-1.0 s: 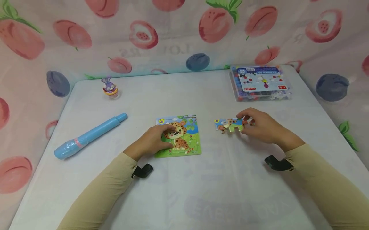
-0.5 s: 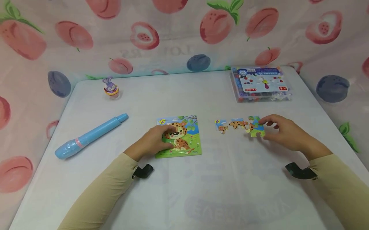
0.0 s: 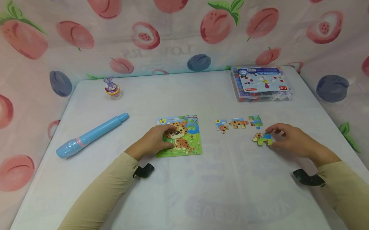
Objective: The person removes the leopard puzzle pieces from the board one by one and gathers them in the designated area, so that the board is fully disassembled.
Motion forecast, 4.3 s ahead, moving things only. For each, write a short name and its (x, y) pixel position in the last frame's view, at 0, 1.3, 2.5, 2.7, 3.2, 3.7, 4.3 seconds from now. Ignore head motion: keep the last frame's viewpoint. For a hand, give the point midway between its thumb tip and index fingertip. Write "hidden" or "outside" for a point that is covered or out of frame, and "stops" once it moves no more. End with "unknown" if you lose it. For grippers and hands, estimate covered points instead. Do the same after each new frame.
right hand: (267, 138) (264, 137) (263, 129) (256, 127) (235, 127) (206, 126) (186, 132)

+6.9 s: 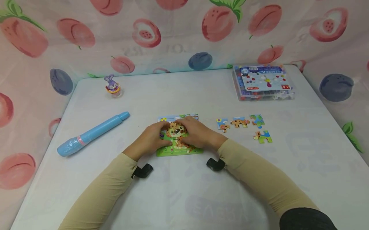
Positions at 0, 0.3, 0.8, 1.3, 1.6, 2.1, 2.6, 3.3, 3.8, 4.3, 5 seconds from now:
leopard face puzzle piece: (179, 131) (179, 130) (185, 128) (213, 121) (225, 122) (240, 123) (249, 126) (251, 133) (250, 136) (248, 140) (246, 138)
right hand: (179, 130) (181, 128) (190, 127) (214, 123) (227, 121) (243, 123) (251, 126) (254, 133) (252, 136) (249, 139) (249, 136)

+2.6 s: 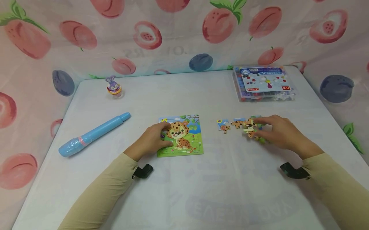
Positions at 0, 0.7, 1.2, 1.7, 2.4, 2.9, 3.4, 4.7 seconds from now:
leopard face puzzle piece: (250, 127) (252, 134) (250, 137) (248, 141) (247, 138) stops
right hand: (252, 127) (254, 134) (253, 137) (250, 140) (249, 137) (249, 138) (247, 130) (198, 131)

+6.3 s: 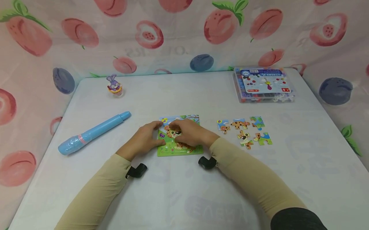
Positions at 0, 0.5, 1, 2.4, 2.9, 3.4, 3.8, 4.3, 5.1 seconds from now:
puzzle piece with leopard eye and purple butterfly: (167, 134) (168, 133) (168, 133) (182, 133) (209, 131) (224, 133) (229, 135) (230, 139) (230, 139)
right hand: (173, 133) (172, 131) (170, 132) (187, 133) (211, 131) (226, 133) (231, 136) (232, 140) (232, 140)

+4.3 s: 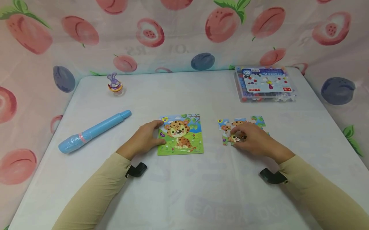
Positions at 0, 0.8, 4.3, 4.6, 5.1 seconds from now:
right hand: (233, 139) (232, 140) (215, 130) (206, 132) (197, 136)

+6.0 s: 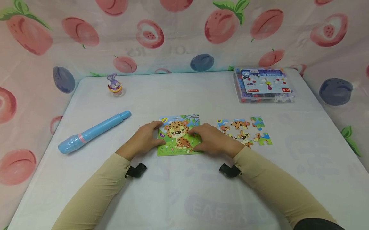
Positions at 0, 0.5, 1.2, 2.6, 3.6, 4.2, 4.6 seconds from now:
green corner puzzle piece with leopard tail: (194, 144) (193, 143) (194, 143) (194, 143) (194, 142) (200, 142) (213, 137)
right hand: (192, 142) (192, 140) (191, 141) (192, 140) (192, 143) (200, 140) (214, 135)

